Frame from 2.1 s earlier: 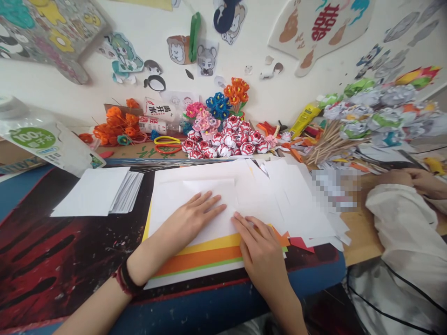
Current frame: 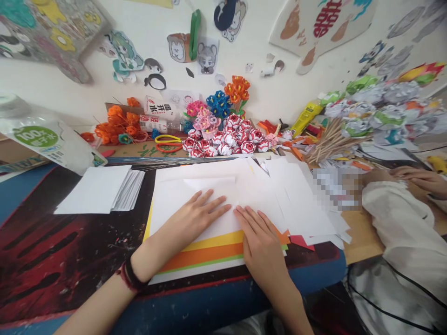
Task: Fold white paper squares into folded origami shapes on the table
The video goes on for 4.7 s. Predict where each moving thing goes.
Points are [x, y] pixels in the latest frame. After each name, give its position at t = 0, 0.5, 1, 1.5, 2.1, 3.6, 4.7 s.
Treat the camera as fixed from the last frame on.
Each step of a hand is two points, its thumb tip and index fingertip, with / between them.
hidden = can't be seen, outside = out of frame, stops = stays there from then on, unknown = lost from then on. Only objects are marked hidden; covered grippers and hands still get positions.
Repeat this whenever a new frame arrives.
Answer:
folded white paper sheet: [213, 189] [213, 189] [209, 188] [206, 187] [214, 189] [196, 198] [208, 190]
left hand: [210, 217]/[231, 206] [208, 217]/[230, 204] [209, 217]/[228, 203] [212, 212]/[224, 201] [211, 203]/[214, 182] [162, 196]/[170, 185] [197, 195]/[196, 177]
right hand: [252, 233]/[235, 210] [235, 201]/[225, 196] [229, 202]/[216, 186] stops

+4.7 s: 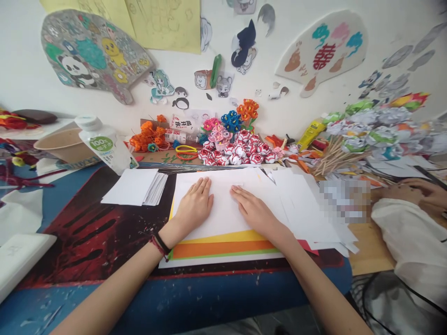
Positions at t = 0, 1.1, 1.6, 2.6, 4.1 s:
folded white paper sheet: [221, 193] [222, 195] [225, 196] [216, 210] [218, 203]
left hand: [212, 196]/[212, 181] [210, 195]/[211, 181] [210, 195]/[211, 181] [212, 190]/[214, 193] [208, 190]/[204, 191]
right hand: [240, 202]/[228, 191] [243, 194]/[236, 183] [250, 197]/[244, 187] [219, 189]/[215, 191] [228, 186]/[225, 188]

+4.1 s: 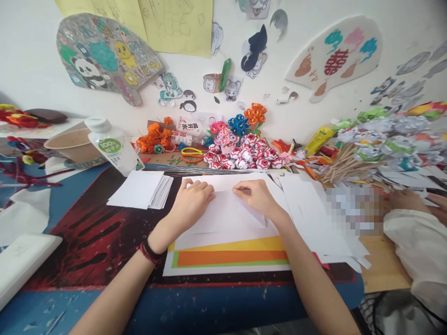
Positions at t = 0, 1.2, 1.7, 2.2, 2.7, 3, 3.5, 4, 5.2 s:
folded white paper sheet: [225, 209] [213, 220] [205, 211] [195, 198] [211, 201] [217, 211] [214, 230] [222, 203] [211, 187]
left hand: [214, 195]/[211, 196] [201, 191]/[202, 198] [192, 188]/[193, 191] [182, 181]/[183, 184] [203, 187]/[205, 192] [210, 190]/[209, 195] [215, 199]/[216, 206] [197, 198]/[199, 204] [187, 176]/[188, 177]
right hand: [235, 191]/[231, 194] [235, 203]/[232, 206] [243, 197]/[240, 199] [257, 186]/[253, 188] [224, 185]/[223, 185] [223, 190]/[221, 194] [223, 195]/[220, 201] [254, 181]/[249, 185] [245, 190]/[241, 189]

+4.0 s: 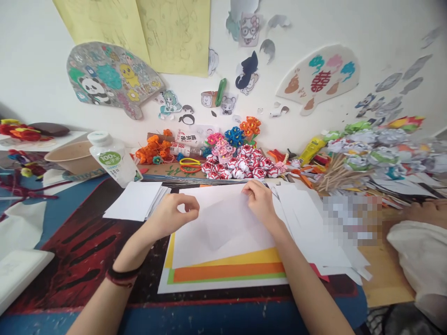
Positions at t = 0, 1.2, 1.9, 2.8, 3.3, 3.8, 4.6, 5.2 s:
folded white paper sheet: [220, 214] [209, 198] [224, 190] [228, 187] [228, 186] [223, 196] [218, 206] [219, 196]
left hand: [195, 209]/[197, 215] [185, 187]/[186, 188] [220, 213]/[218, 199] [223, 213]/[223, 203] [225, 216]/[223, 204] [219, 208]/[219, 202] [191, 189]/[195, 194] [188, 191]/[186, 185]
right hand: [251, 191]/[246, 195] [242, 201]/[239, 200] [229, 199]/[232, 207] [223, 203]/[224, 207] [221, 207]/[224, 208] [225, 203]/[219, 205] [238, 194]/[234, 193] [240, 196]/[232, 195]

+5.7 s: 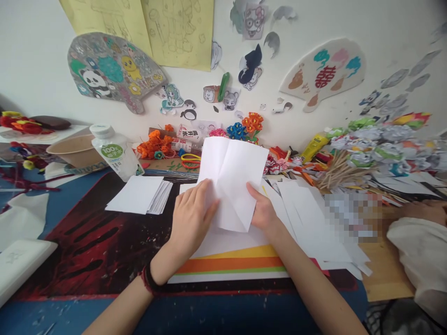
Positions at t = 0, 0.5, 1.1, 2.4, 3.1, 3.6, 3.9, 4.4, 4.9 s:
folded white paper sheet: [230, 183] [224, 173] [221, 181] [230, 199] [226, 212] [226, 224] [223, 234] stops
left hand: [215, 201]/[212, 182] [205, 193]/[209, 182] [206, 201]/[222, 187] [207, 191]/[207, 200] [210, 195]/[205, 204] [225, 201]/[224, 205] [223, 207]/[224, 212] stops
right hand: [245, 184]/[232, 184] [235, 189]/[232, 182] [225, 203]/[218, 187] [269, 170]/[266, 165] [236, 198]/[235, 200] [235, 203]/[231, 205] [229, 207]/[228, 208] [232, 207]/[230, 210] [236, 203]/[234, 207]

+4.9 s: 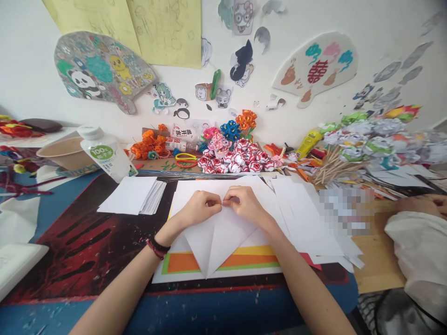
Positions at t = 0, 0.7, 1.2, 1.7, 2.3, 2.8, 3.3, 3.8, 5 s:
folded white paper sheet: [215, 234] [225, 214] [224, 214] [228, 234] [228, 237] [205, 211] [208, 193] [213, 218] hidden
left hand: [217, 205]/[217, 212] [203, 206]/[203, 212] [212, 195]/[215, 189] [215, 202]/[215, 208] [215, 201]/[217, 208] [191, 186]/[193, 191] [189, 181]/[191, 183] [208, 202]/[208, 206] [191, 190]/[192, 194]
right hand: [228, 201]/[226, 205] [243, 189]/[242, 194] [232, 192]/[230, 195] [225, 208]/[221, 211] [228, 209]/[228, 212] [242, 200]/[241, 203] [245, 182]/[236, 195] [237, 192]/[234, 192] unknown

